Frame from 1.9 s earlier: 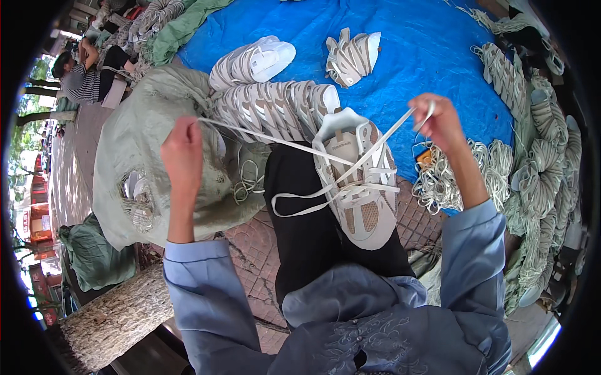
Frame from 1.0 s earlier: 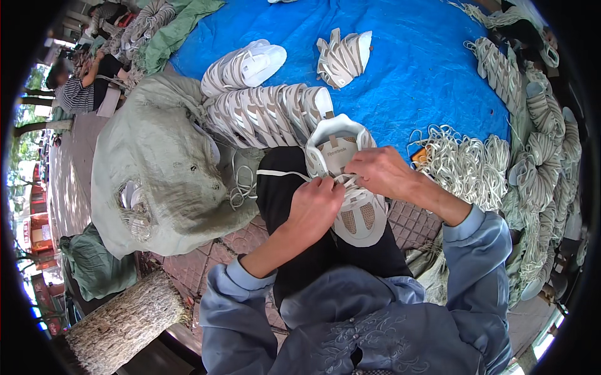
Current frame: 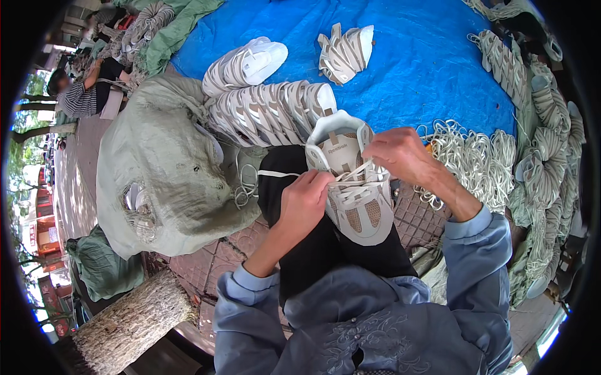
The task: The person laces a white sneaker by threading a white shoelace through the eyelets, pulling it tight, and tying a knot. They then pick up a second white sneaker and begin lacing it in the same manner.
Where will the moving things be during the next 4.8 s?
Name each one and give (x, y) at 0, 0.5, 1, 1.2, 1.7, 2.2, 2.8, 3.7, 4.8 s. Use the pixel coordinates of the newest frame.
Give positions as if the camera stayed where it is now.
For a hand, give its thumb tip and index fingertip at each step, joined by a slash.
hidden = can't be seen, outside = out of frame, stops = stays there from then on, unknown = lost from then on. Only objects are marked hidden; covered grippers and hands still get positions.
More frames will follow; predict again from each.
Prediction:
left hand: (324, 184)/(330, 181) (327, 184)/(333, 168) (298, 160)/(294, 160) (280, 158)/(279, 157) (289, 158)/(287, 158) (291, 158)/(290, 155) (239, 189)/(244, 182) (261, 185)/(255, 166) (178, 162)/(186, 148)
right hand: (381, 157)/(372, 158) (404, 196)/(391, 191) (397, 130)/(394, 124) (394, 140)/(390, 127) (367, 182)/(364, 180) (372, 192)/(371, 189) (375, 190)/(376, 185) (393, 156)/(388, 155) (501, 64)/(504, 55)

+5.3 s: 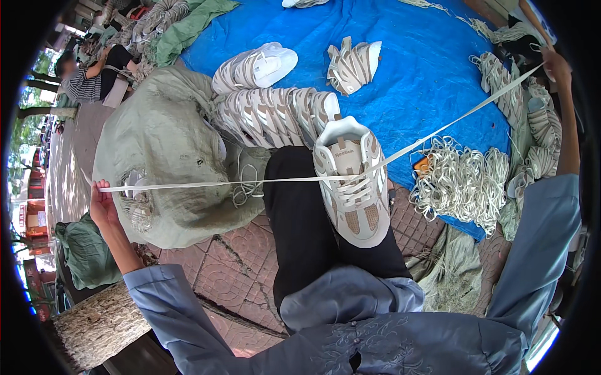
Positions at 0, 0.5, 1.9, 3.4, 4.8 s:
white shoelace: (354, 183) (355, 192) (341, 197) (357, 193) (352, 196)
left hand: (93, 187)/(96, 180) (87, 223)/(89, 220) (325, 189)/(327, 187) (335, 195)/(338, 190) (353, 177)/(350, 176)

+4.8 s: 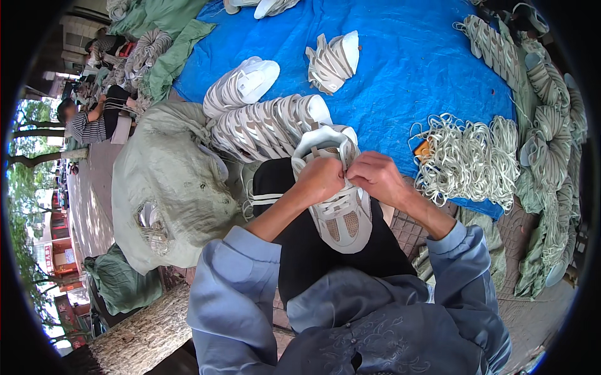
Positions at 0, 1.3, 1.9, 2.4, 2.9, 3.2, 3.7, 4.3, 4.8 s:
white and beige sneaker: (337, 192) (346, 181) (344, 182) (341, 182) (343, 183) (340, 183) (340, 183) (339, 183) (329, 193)
white shoelace: (338, 199) (337, 180) (339, 180) (344, 183) (339, 180) (335, 184) (345, 177) (337, 186) (324, 191)
left hand: (338, 179)/(335, 178) (196, 185)/(190, 181) (311, 189)/(312, 187) (312, 191)/(311, 182) (312, 179)/(313, 170) (317, 178)/(317, 170) (341, 182)/(339, 186) (319, 179)/(318, 173) (274, 191)/(272, 191)
right hand: (352, 180)/(350, 177) (463, 66)/(460, 71) (472, 48)/(474, 51) (508, 50)/(512, 50) (435, 107)/(428, 87) (361, 187)/(351, 176) (354, 165)/(346, 157) (365, 188)/(365, 180) (351, 179)/(351, 176)

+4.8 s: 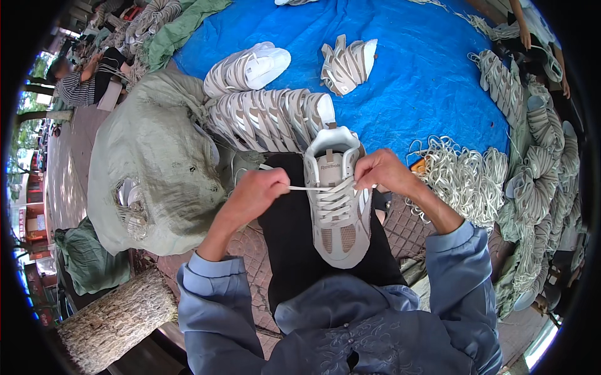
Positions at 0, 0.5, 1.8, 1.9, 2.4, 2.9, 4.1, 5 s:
white shoelace: (334, 195) (341, 191) (343, 198) (343, 198) (342, 205) (344, 194) (340, 201) (336, 203)
left hand: (281, 187)/(278, 187) (256, 167)/(259, 164) (136, 102)/(146, 96) (113, 118)/(120, 113) (75, 173)/(81, 166) (308, 163)/(307, 152) (324, 184)/(324, 184) (315, 197)/(317, 193)
right hand: (361, 187)/(362, 184) (383, 176)/(379, 175) (495, 49)/(478, 32) (524, 54)/(511, 39) unknown

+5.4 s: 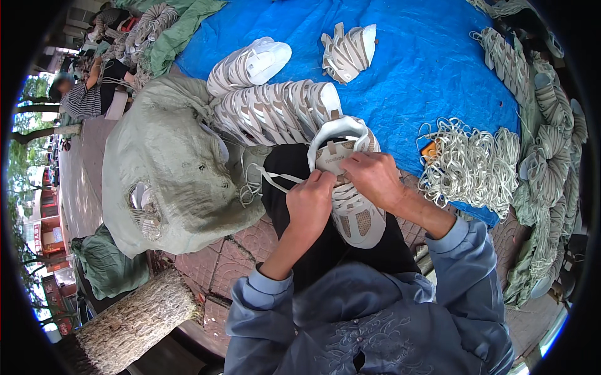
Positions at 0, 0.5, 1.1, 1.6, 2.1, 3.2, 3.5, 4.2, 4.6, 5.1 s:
white shoelace: (345, 192) (344, 193) (343, 193) (341, 195) (341, 197) (351, 193) (331, 191) (339, 189) (341, 194) (352, 191)
left hand: (329, 184)/(329, 184) (331, 183)/(329, 183) (327, 185)/(327, 182) (327, 191)/(330, 181) (324, 180)/(327, 180) (341, 195)/(342, 183) (345, 201)/(344, 188) (352, 209)/(352, 197) (323, 172)/(324, 170) (337, 173)/(340, 169)
right hand: (352, 174)/(348, 170) (345, 179)/(346, 175) (345, 177)/(345, 173) (342, 181)/(344, 176) (343, 180)/(347, 177) (352, 176)/(347, 169) (348, 181)/(345, 169) (354, 178)/(349, 167) (346, 175)/(342, 167) (365, 171)/(366, 165)

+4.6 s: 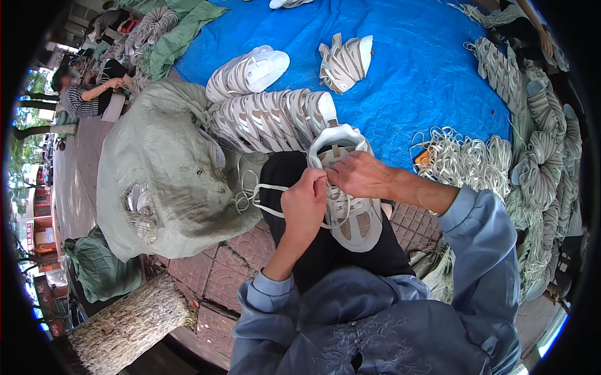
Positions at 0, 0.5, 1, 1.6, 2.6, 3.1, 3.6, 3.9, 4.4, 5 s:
white shoelace: (338, 199) (348, 196) (349, 193) (347, 193) (348, 196) (349, 196) (348, 184) stops
left hand: (321, 178)/(322, 175) (334, 179)/(337, 175) (332, 181)/(328, 182) (333, 185)/(335, 187) (329, 181)/(331, 180) (327, 184)/(329, 183) (132, 203)/(132, 204) (114, 226)/(114, 227) (181, 204)/(181, 198) (315, 182)/(313, 182)
right hand: (343, 180)/(339, 173) (361, 177)/(362, 171) (358, 173)/(359, 169) (358, 173)/(358, 168) (356, 173)/(361, 169) (362, 173)/(365, 169) (421, 131)/(424, 128) (450, 112)/(450, 108) (474, 94)/(473, 91) (497, 63)/(498, 60)

